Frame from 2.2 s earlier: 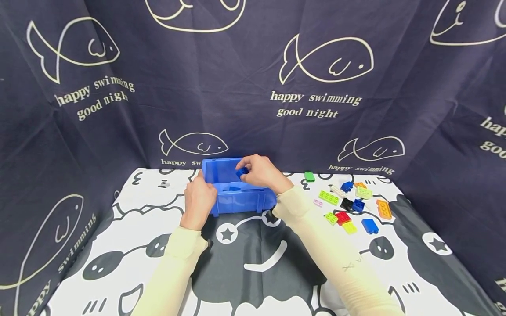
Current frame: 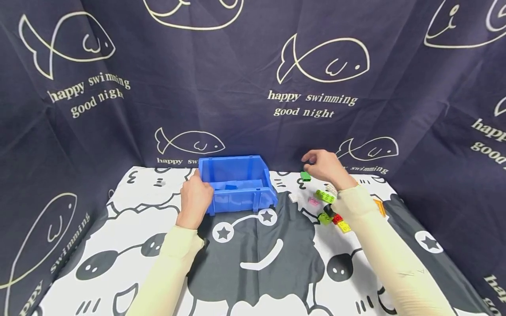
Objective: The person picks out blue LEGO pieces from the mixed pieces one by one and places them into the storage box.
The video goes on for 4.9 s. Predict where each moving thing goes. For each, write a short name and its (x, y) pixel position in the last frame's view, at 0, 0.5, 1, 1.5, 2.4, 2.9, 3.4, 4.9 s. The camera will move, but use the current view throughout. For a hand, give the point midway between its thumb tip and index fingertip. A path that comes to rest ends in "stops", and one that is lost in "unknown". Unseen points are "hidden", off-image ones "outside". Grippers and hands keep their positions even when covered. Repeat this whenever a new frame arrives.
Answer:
blue studded LEGO piece: (342, 186) (342, 186) (342, 186) hidden hidden hidden (333, 166) (274, 152)
right hand: (310, 165) (337, 168) (341, 176) (346, 188) (344, 189) (344, 183) (334, 168) (274, 154)

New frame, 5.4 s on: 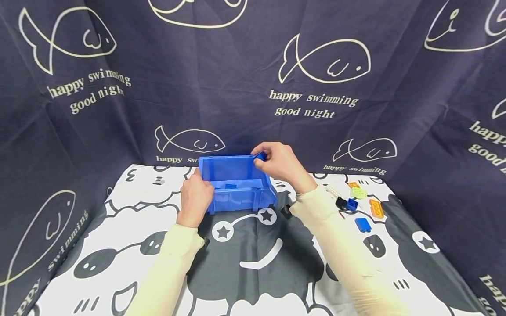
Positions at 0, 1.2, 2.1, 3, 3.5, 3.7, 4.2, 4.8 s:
blue studded LEGO piece: (260, 157) (239, 169) (238, 172) (230, 185) stops
right hand: (259, 158) (239, 172) (238, 174) (245, 172) (262, 173) (275, 174) (303, 180) (344, 180)

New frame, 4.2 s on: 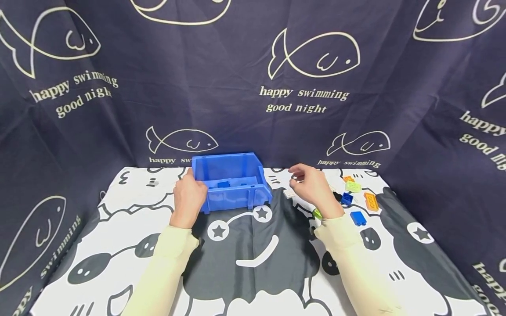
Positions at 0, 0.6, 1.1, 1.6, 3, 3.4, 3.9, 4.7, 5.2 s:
dark blue square LEGO brick: (347, 198) (347, 198) (347, 198) (347, 198) hidden hidden hidden (349, 188) (350, 185)
right hand: (296, 176) (337, 175) (355, 180) (355, 189) (349, 200) (349, 200) (350, 199) (352, 190) (352, 185)

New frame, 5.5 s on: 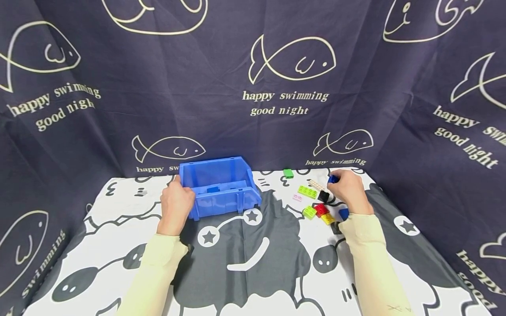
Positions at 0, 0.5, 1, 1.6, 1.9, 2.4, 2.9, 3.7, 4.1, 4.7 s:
dark blue square LEGO brick: (333, 179) (329, 177) (321, 176) (317, 177) (314, 177) (310, 178) (305, 180) (294, 180) (284, 178) (272, 174)
right hand: (337, 182) (332, 175) (324, 175) (319, 176) (316, 176) (312, 177) (307, 179) (296, 179) (286, 177) (273, 173)

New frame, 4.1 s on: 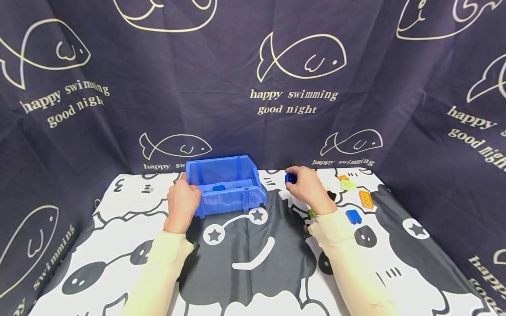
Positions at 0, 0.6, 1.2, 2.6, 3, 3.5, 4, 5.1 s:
dark blue square LEGO brick: (291, 178) (278, 173) (261, 169) (242, 182) (245, 184) stops
right hand: (293, 177) (280, 173) (262, 169) (244, 176) (245, 176) (252, 172) (275, 171) (348, 183)

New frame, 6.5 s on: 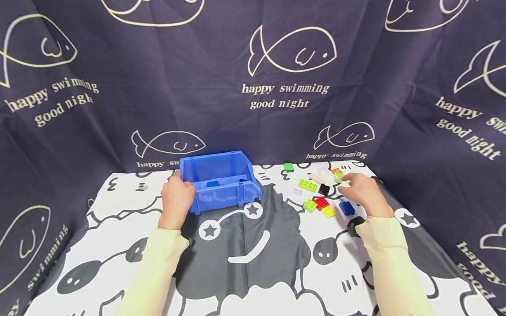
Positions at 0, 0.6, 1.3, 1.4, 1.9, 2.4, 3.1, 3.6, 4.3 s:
bright blue rectangular LEGO brick: (347, 208) (347, 208) (347, 211) (346, 211) (347, 210) (346, 206) (341, 187) (326, 177) (289, 161)
right hand: (348, 184) (348, 201) (350, 207) (350, 207) (351, 206) (349, 204) (346, 190) (329, 178) (293, 162)

